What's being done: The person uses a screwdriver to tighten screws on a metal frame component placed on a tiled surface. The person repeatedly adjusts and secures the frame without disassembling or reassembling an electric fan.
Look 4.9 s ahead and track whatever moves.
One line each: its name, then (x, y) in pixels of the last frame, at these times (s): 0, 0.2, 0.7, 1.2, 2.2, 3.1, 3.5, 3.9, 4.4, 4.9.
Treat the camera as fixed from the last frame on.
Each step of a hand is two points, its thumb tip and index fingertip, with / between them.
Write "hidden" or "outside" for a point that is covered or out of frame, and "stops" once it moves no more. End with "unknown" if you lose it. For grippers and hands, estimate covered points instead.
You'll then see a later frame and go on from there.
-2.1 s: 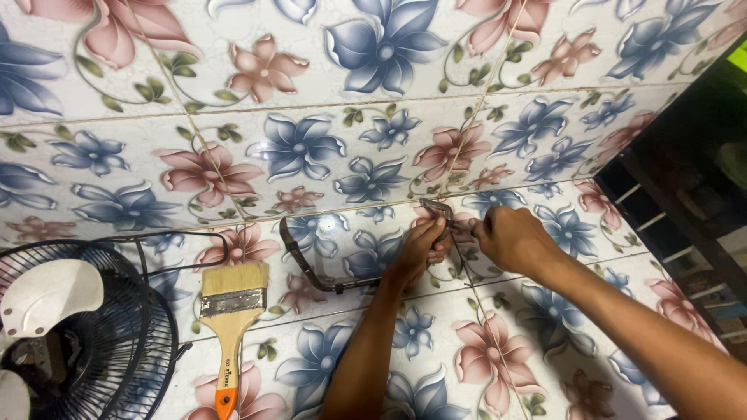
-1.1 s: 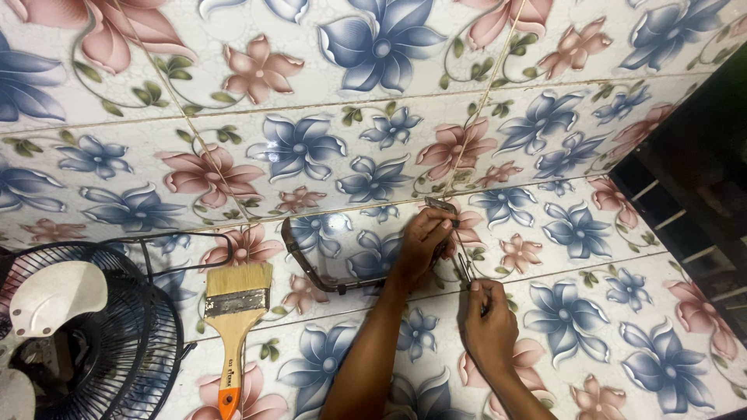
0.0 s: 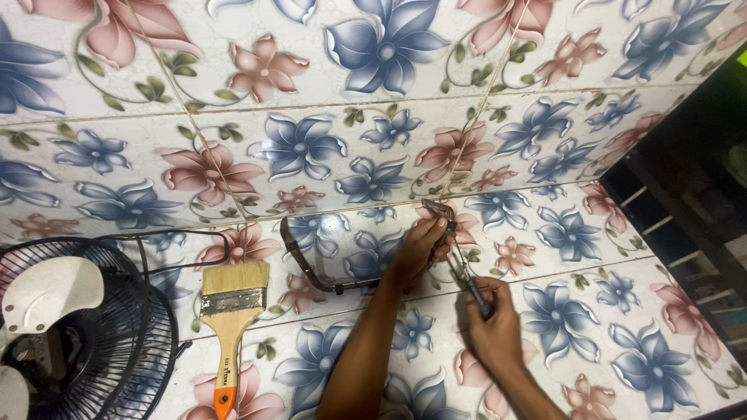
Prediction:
black-handled screwdriver: (472, 287) (489, 265) (481, 247) (477, 232) (474, 236) (473, 236) (472, 235) stops
right hand: (467, 294)/(475, 282) (491, 278)/(495, 258) (484, 258)/(484, 237) (480, 241)/(485, 231) (472, 234)/(491, 248) (472, 236)/(490, 251) (480, 245)/(484, 229) (468, 238)/(485, 234) (478, 245)/(481, 225) (466, 231)/(484, 240)

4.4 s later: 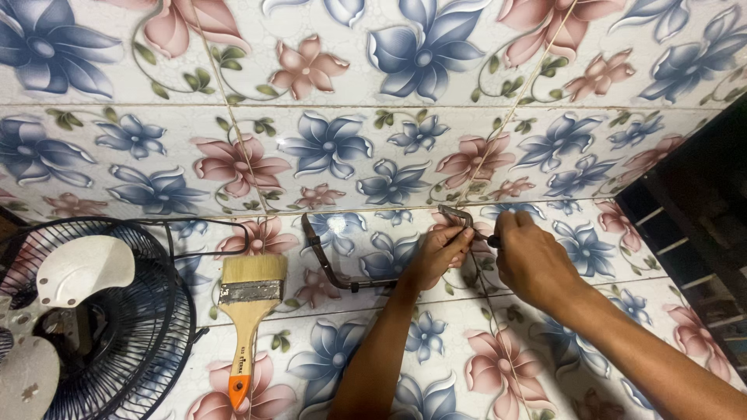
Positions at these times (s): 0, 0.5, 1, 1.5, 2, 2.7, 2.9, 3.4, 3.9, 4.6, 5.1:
right hand: (502, 253)/(507, 233) (490, 238)/(507, 249) (505, 259)/(494, 236) (494, 237)/(507, 248) (493, 254)/(488, 238) (491, 229)/(488, 248) (493, 242)/(495, 231) (503, 252)/(485, 233) (494, 242)/(510, 235) (493, 252)/(496, 249) (492, 239)/(489, 259)

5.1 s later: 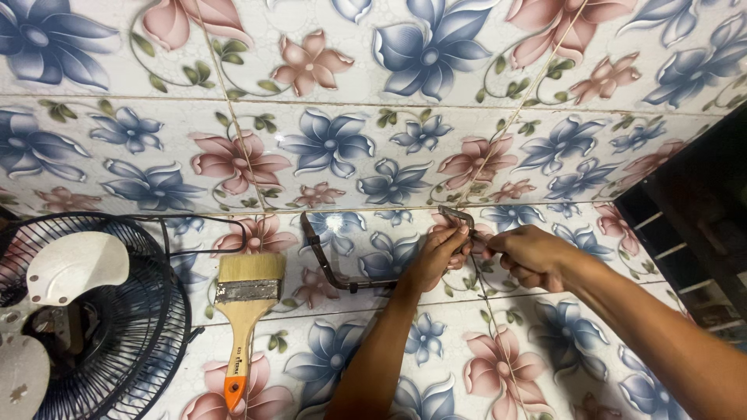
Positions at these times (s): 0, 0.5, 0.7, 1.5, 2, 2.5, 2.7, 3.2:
right hand: (492, 241)/(488, 262) (496, 256)/(501, 241) (506, 264)/(500, 246) (494, 245)/(496, 247) (504, 253)/(487, 239) (497, 237)/(499, 254) (495, 243)/(504, 255) (486, 244)/(501, 244)

